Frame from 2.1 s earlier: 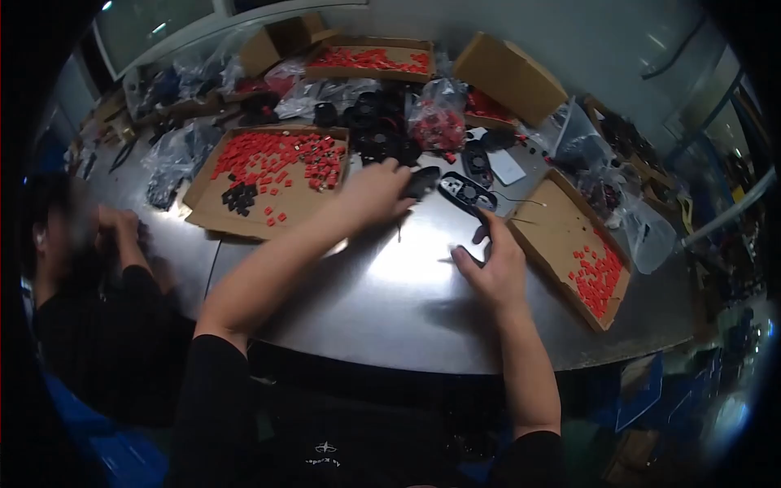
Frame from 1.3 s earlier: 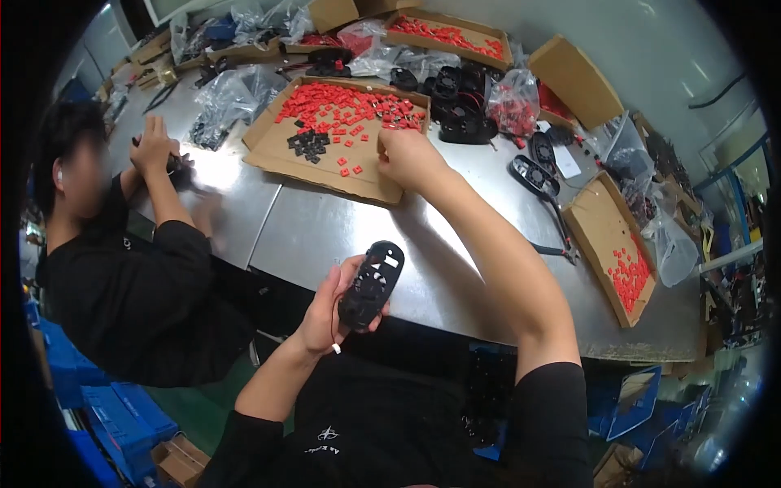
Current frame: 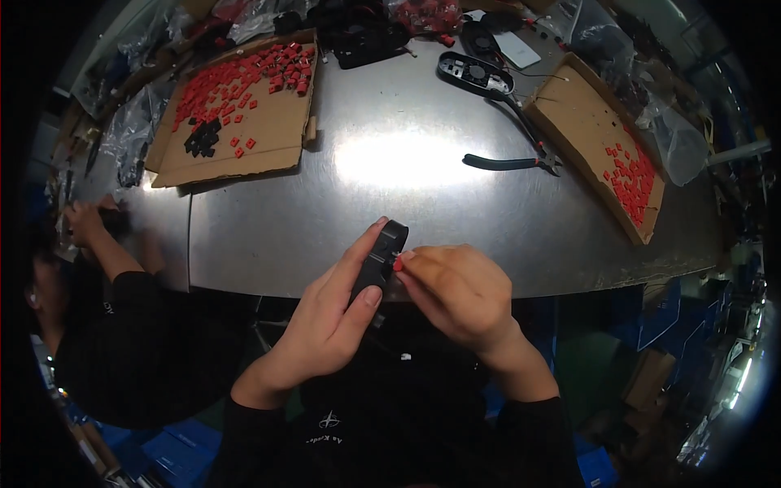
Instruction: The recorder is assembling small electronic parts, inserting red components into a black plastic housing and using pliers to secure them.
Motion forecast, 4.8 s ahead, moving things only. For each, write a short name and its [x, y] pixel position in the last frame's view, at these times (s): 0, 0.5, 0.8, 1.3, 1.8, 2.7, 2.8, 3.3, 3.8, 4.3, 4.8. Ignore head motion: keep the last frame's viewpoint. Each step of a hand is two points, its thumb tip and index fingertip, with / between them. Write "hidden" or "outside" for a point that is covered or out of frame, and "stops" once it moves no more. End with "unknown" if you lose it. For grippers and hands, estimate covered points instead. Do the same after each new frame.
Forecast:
black oval fan housing with wire: [379, 262] [379, 262] [386, 256] [394, 230] [407, 244] [408, 247] [406, 246] [400, 242] [403, 242] [410, 233] [426, 230]
red switch with metal pins: [398, 262] [404, 259] [402, 254] [407, 251] [411, 249] [414, 254] [413, 253] [407, 248] [411, 247] stops
left hand: [376, 288]/[379, 222] [380, 297]/[373, 222] [384, 299]/[381, 221] [380, 265]/[417, 226] [398, 270]/[408, 210] [384, 276]/[398, 214] [383, 276]/[397, 213] [383, 272]/[391, 211] [387, 274]/[394, 215] [411, 262]/[401, 210] [425, 259]/[418, 207]
right hand: [407, 272]/[409, 262] [405, 262]/[404, 252] [397, 265]/[402, 252] [440, 229]/[437, 189] [423, 269]/[426, 218] [420, 259]/[427, 231] [428, 255]/[424, 226] [452, 232]/[463, 207] [434, 246]/[438, 186] [401, 123]/[385, 82] [316, 130]/[309, 120]

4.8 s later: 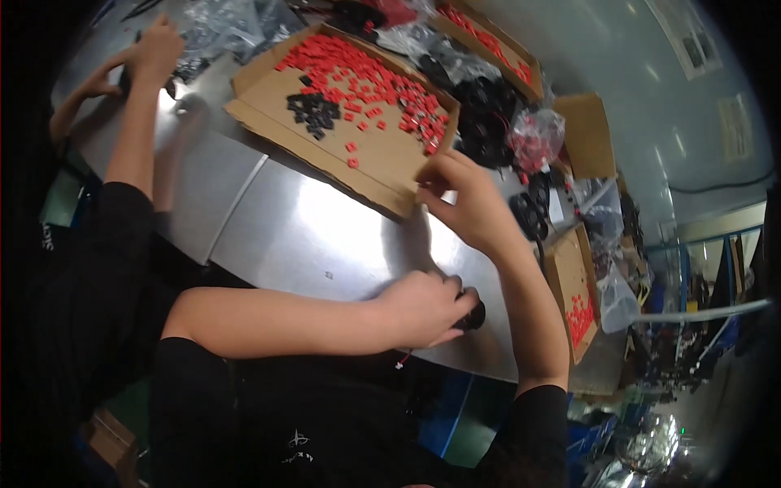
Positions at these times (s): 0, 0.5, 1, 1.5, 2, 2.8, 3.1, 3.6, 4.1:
small red square clip: hidden [483, 275] [458, 316] [460, 316] [460, 315] [472, 306] [478, 311] [489, 318] [486, 306]
left hand: [453, 333]/[463, 294] [441, 330]/[454, 290] stops
right hand: [427, 195]/[426, 183] [487, 288]/[489, 275] [464, 331]/[467, 320] [467, 328]/[467, 318] [466, 333]/[465, 318] [483, 322]/[490, 311] [479, 317]/[480, 299] [493, 322]/[498, 315] [489, 314]/[495, 305]

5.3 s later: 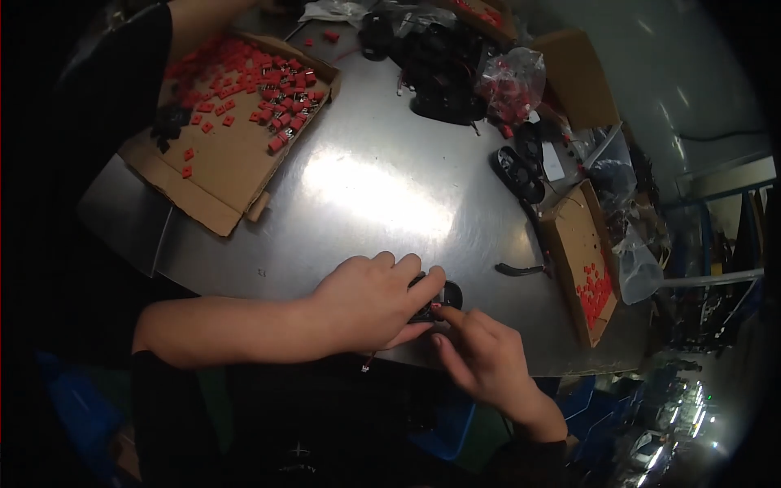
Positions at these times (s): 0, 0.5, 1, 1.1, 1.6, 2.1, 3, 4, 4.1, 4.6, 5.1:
black oval fan housing with wire: [430, 299] [420, 292] [404, 290] [403, 287] [380, 283] [368, 289] [374, 280] [417, 279] [419, 279] [422, 269] [435, 277]
small red square clip: [436, 306] [428, 302] [408, 294] [406, 293] [384, 286] [370, 296] [374, 285] hidden hidden hidden hidden
bunch of black fan housings with wires: hidden hidden hidden hidden hidden hidden hidden [521, 412] [584, 390] [436, 67] [435, 50]
left hand: [417, 326]/[429, 274] [408, 318]/[421, 269] [397, 316]/[409, 262] [397, 316]/[409, 261] [378, 312]/[393, 252] [363, 316]/[388, 258] [372, 310]/[387, 249] [415, 309]/[419, 253] [417, 311]/[421, 256] [425, 301]/[422, 244] [437, 303]/[433, 246]
right hand: [440, 340]/[439, 306] [443, 340]/[440, 303] [405, 387]/[394, 389] [409, 368]/[408, 360] [437, 359]/[438, 368] [425, 326]/[422, 331] [434, 333]/[427, 328] [516, 435]/[515, 401] [558, 398]/[563, 336] [420, 92]/[449, 41] [506, 262]/[516, 229]

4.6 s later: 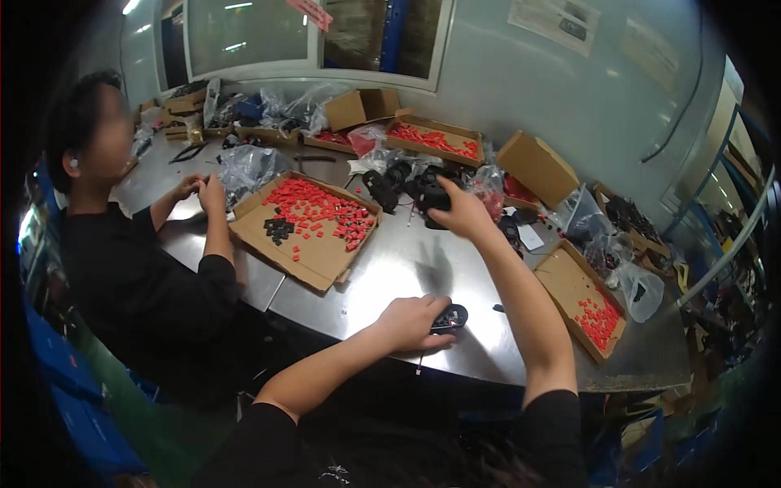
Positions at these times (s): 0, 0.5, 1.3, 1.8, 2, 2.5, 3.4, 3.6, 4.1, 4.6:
black oval fan housing with wire: [445, 320] [455, 325] [452, 329] [458, 327] [457, 329] [459, 329] [461, 329] [464, 330] [459, 331] [462, 338]
black-handled pliers: [498, 307] [498, 307] [498, 307] [517, 305] [521, 305] [469, 305] [461, 307] [465, 309] [487, 314] [485, 306]
left hand: [450, 339]/[443, 305] [458, 339]/[451, 307] [447, 344]/[441, 317] [451, 341]/[444, 314] [444, 345]/[444, 316] [454, 342]/[446, 316] [455, 340]/[447, 319] [457, 341]/[448, 320] [452, 345]/[443, 319] [444, 355]/[446, 323]
right hand: [430, 215]/[441, 179] [513, 319]/[512, 291] [496, 302]/[510, 273] [496, 331]/[511, 272] [527, 287]/[519, 264] [520, 308]/[479, 248] [500, 303]/[466, 267] [508, 296]/[465, 281] [529, 275]/[497, 308] [512, 250]/[502, 307]

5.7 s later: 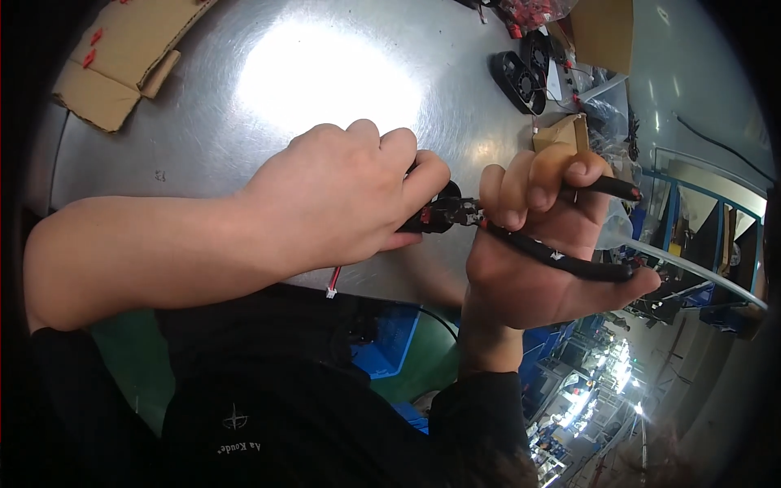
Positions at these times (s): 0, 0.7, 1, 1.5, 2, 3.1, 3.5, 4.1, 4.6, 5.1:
black oval fan housing with wire: [422, 207] [425, 216] [421, 204] [418, 205] [422, 207] [421, 195] [398, 228] [424, 246] [426, 226] [441, 219]
small red square clip: [426, 215] [427, 221] [426, 212] [422, 212] [426, 213] [401, 240] [391, 251] [399, 225] [406, 205] [420, 197]
black-handled pliers: [519, 220] [497, 274] [513, 260] [514, 241] [508, 236] [545, 177] [435, 170] [460, 183] [487, 199] [602, 252]
left hand: [390, 230]/[401, 172] [404, 239]/[403, 175] [400, 231]/[395, 172] [395, 228]/[395, 169] [390, 226]/[398, 170] [404, 223]/[391, 174] [348, 261]/[413, 189] [399, 320]/[464, 197] [397, 260]/[456, 185] [416, 246]/[428, 191]
right hand: [668, 290]/[583, 171] [578, 423]/[551, 277] [630, 377]/[592, 249] [652, 352]/[596, 220] [659, 334]/[582, 201] [694, 191]/[557, 200] [419, 212]/[414, 159] [437, 228]/[413, 189] [469, 206]/[460, 164] [679, 334]/[681, 218]

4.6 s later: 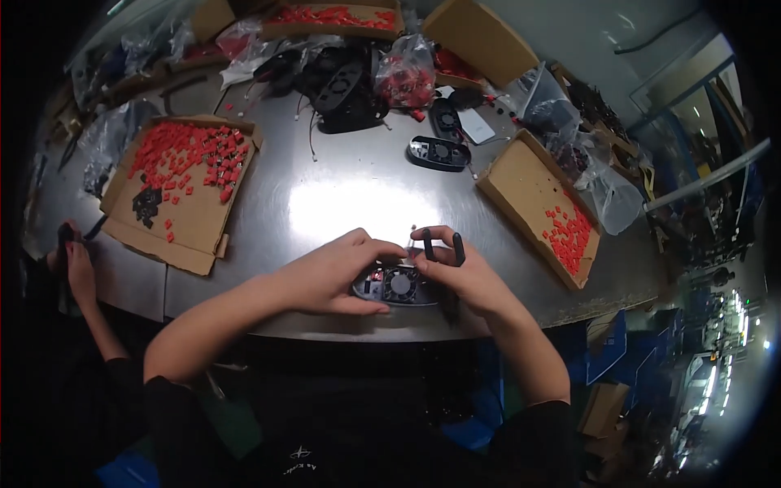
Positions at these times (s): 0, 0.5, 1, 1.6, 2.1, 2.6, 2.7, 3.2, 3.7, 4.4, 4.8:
small red square clip: [377, 277] [387, 269] hidden hidden hidden [384, 269] [389, 268] [390, 265] stops
black-handled pliers: [439, 250] [473, 240] [384, 248] [388, 242] [409, 234] [431, 245] [441, 261] [406, 271] [400, 275] [431, 281] [416, 263]
left hand: [382, 313]/[401, 252] [395, 301]/[389, 263] [394, 293]/[382, 273] [397, 289]/[393, 261] [391, 297]/[387, 273] [389, 297]/[376, 268] [394, 298]/[379, 266] [399, 293]/[387, 259] [396, 289]/[389, 257] [400, 296]/[383, 261] [396, 292]/[387, 256]
right hand: [419, 260]/[415, 235] [581, 253]/[519, 163] [483, 314]/[393, 196] [461, 241]/[391, 214] [445, 186]/[431, 236] [510, 271]/[446, 227] [524, 317]/[466, 239] [470, 356]/[421, 248] [457, 373]/[409, 253] [518, 368]/[452, 251] [507, 339]/[418, 234]

